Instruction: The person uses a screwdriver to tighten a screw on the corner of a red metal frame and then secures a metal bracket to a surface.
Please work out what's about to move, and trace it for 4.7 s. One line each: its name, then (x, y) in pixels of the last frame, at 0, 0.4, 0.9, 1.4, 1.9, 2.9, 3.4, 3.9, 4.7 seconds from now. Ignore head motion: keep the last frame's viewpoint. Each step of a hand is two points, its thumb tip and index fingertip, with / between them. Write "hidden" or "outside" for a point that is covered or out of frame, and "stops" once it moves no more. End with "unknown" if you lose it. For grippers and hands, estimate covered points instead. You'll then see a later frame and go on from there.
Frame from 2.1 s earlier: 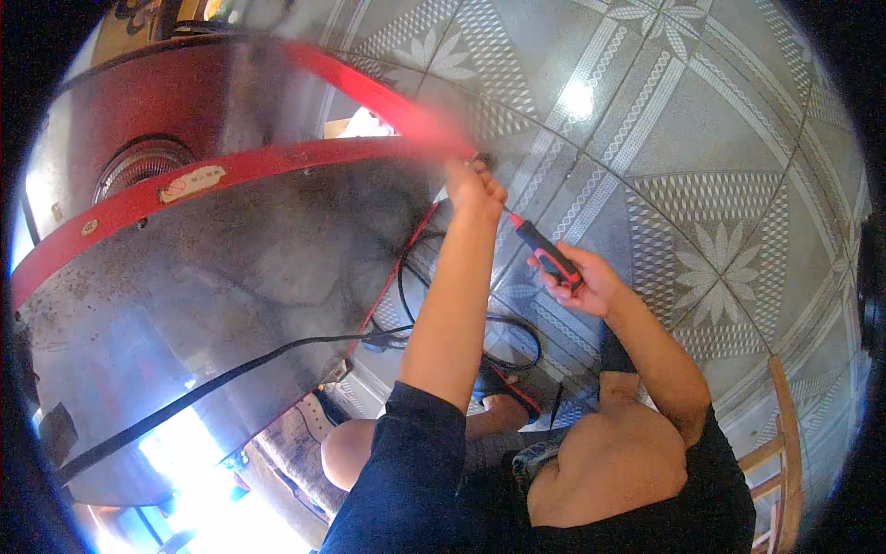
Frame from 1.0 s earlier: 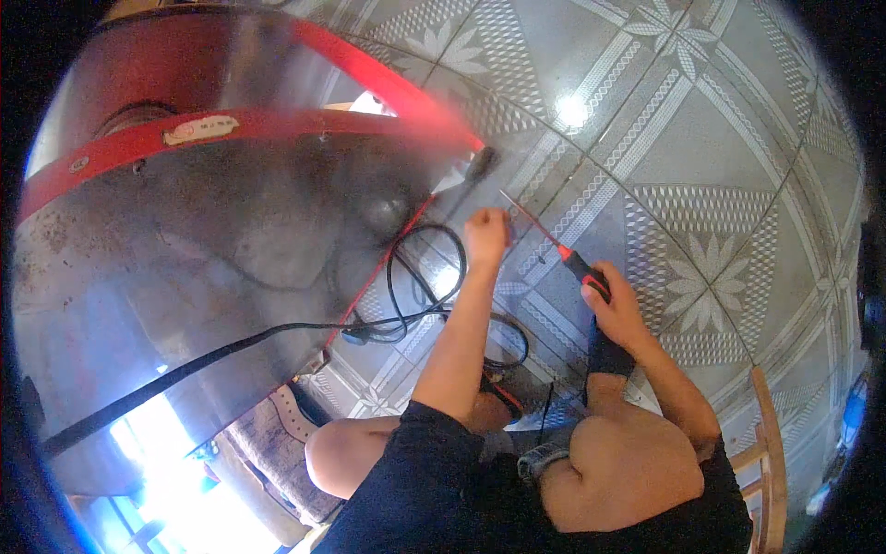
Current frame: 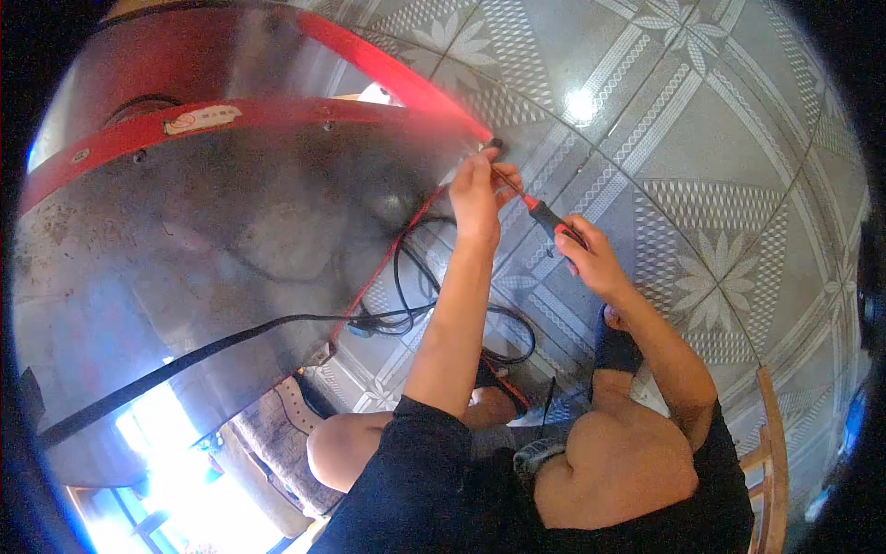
red and black screwdriver: (539, 209) (537, 208) (536, 213) (533, 217) (532, 212) (531, 218) (547, 202) (536, 212) (545, 228)
left hand: (481, 157)/(495, 154) (481, 155)/(494, 154) (479, 156)/(497, 153) (484, 154)/(500, 159) (480, 148)/(489, 161) (482, 155)/(501, 172) (476, 139)/(496, 167) (491, 149)/(511, 175) (502, 162)/(506, 192)
right hand: (557, 240)/(557, 238) (559, 235)/(556, 236) (565, 223)/(545, 245) (549, 231)/(547, 251) (551, 227)/(541, 249) (536, 251)/(553, 247) (549, 240)/(559, 224) (554, 234)/(556, 240) (548, 251)/(558, 243)

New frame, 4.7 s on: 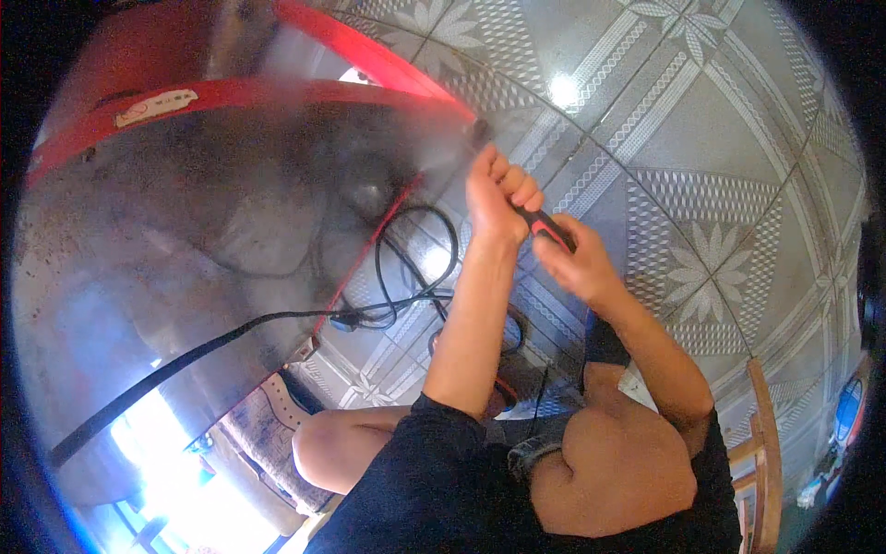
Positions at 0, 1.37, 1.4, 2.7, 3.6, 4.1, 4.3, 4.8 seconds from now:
left hand: (487, 149)/(492, 181) (489, 159)/(492, 192) (498, 159)/(502, 190) (475, 157)/(473, 186) (479, 139)/(480, 168) (504, 154)/(519, 167) (503, 157)/(503, 187) (504, 152)/(505, 182)
right hand: (537, 242)/(547, 234) (555, 237)/(542, 254) (553, 239)/(548, 247) (527, 256)/(547, 239) (533, 243)/(553, 219) (553, 241)/(566, 213) (548, 244)/(545, 235) (545, 247)/(560, 235)

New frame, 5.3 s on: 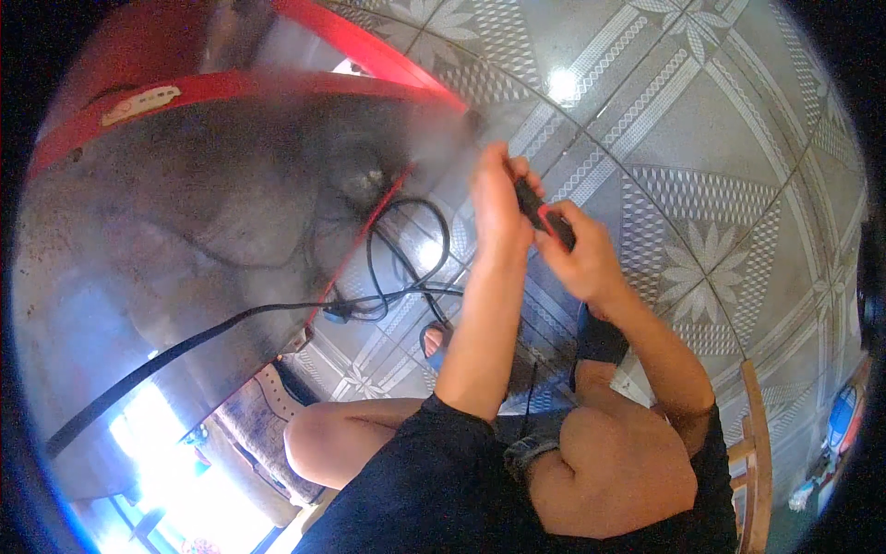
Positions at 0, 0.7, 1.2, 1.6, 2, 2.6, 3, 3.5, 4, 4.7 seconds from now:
red and black screwdriver: (529, 202) (524, 211) (503, 196) (518, 183) (516, 184) (513, 192) (517, 189) (513, 190) stops
left hand: (499, 140)/(501, 174) (481, 144)/(483, 177) (430, 112)/(454, 123) (424, 102)/(440, 110) (423, 98)/(436, 106) (435, 112)/(444, 96) (433, 111)/(442, 96) (429, 99)/(444, 109) (425, 99)/(442, 114) (419, 102)/(441, 112)
right hand: (541, 232)/(549, 224) (529, 243)/(550, 225) (518, 245)/(532, 253) (537, 234)/(553, 230) (532, 225)/(541, 219) (538, 219)/(525, 231) (549, 211)/(527, 226) (546, 213)/(525, 239) (555, 208)/(525, 225) (546, 208)/(524, 205)

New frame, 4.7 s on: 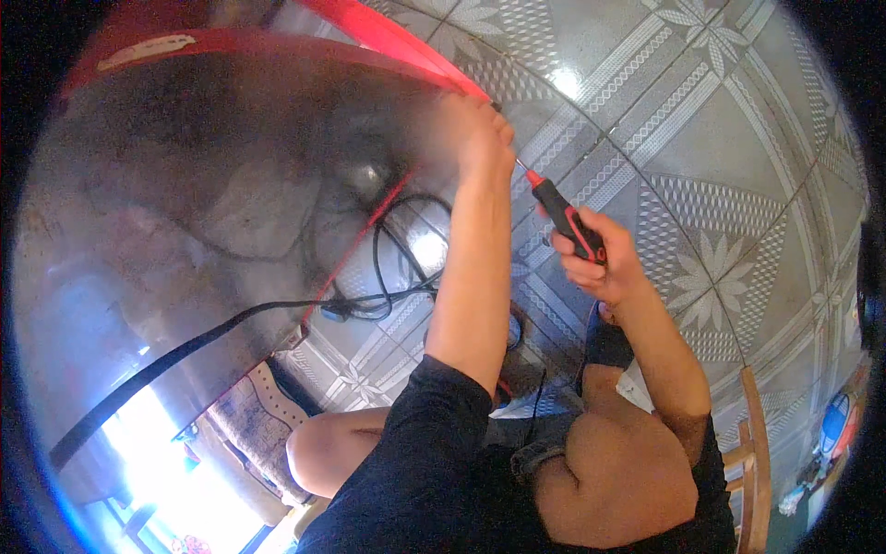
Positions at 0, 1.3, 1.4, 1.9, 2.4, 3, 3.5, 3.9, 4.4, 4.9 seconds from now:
right hand: (578, 213)/(555, 207) (587, 208)/(558, 200) (584, 210)/(547, 218) (570, 219)/(556, 209) (579, 209)/(556, 205) (586, 210)/(562, 205) (589, 193)/(549, 200) (579, 217)/(563, 192) (567, 214)/(562, 192) (566, 216)/(573, 178)

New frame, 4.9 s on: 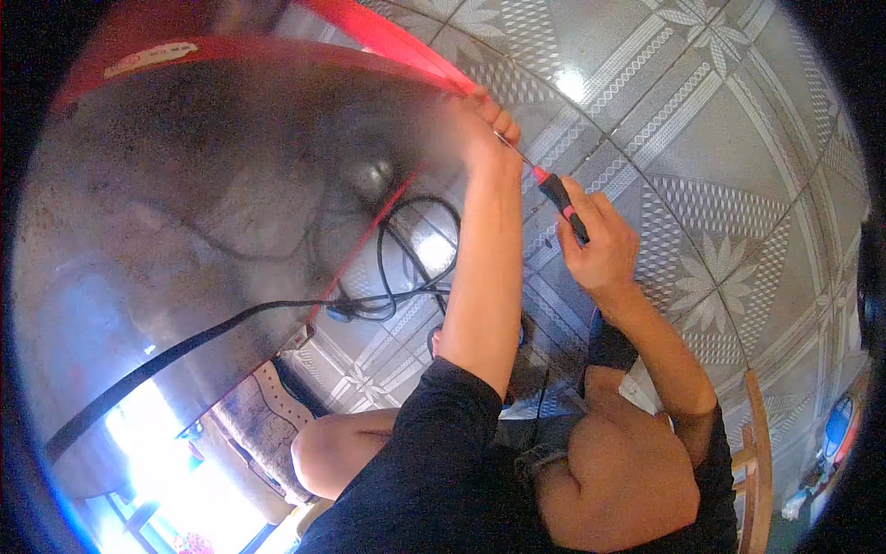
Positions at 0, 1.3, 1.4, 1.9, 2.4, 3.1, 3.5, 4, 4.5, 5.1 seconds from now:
left hand: (458, 97)/(481, 100) (456, 92)/(479, 104) (454, 93)/(475, 107) (459, 93)/(476, 111) (457, 95)/(467, 98) (461, 104)/(474, 97) (448, 98)/(472, 102) (445, 107)/(467, 116) (449, 106)/(467, 123) (449, 105)/(464, 123)
right hand: (567, 218)/(574, 179) (562, 213)/(571, 188) (562, 214)/(567, 188) (569, 217)/(574, 183) (578, 211)/(565, 197) (580, 212)/(557, 215) (557, 229)/(570, 202) (567, 230)/(567, 194) (586, 214)/(560, 216) (578, 213)/(570, 214)

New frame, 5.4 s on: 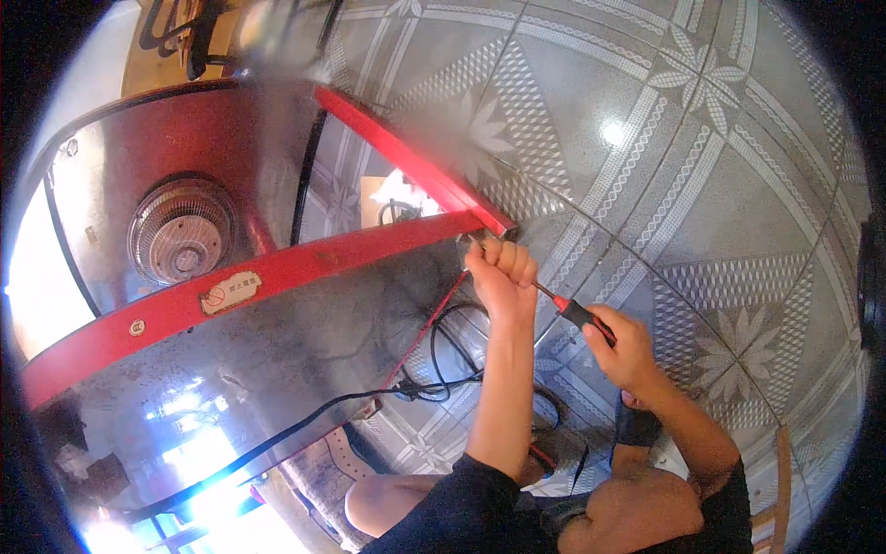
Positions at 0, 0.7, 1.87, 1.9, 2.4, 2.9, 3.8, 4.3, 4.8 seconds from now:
red and black screwdriver: (569, 309) (633, 341) (550, 311) (549, 312) (532, 326) (539, 396) (515, 322) (511, 313) (501, 309)
left hand: (480, 239)/(494, 264) (547, 318)/(557, 323) (515, 281)/(520, 281) (515, 283)/(520, 284) (500, 299)/(506, 298) (481, 299)/(480, 281) (487, 298)/(493, 289) (492, 283)/(501, 282) (476, 275)/(480, 269)
right hand: (589, 331)/(590, 321) (648, 362)/(650, 353) (560, 332)/(570, 332) (559, 332)/(571, 328) (546, 343)/(564, 329) (553, 420)/(576, 410) (521, 352)/(533, 345) (521, 346)/(530, 341) (524, 345)/(530, 341)

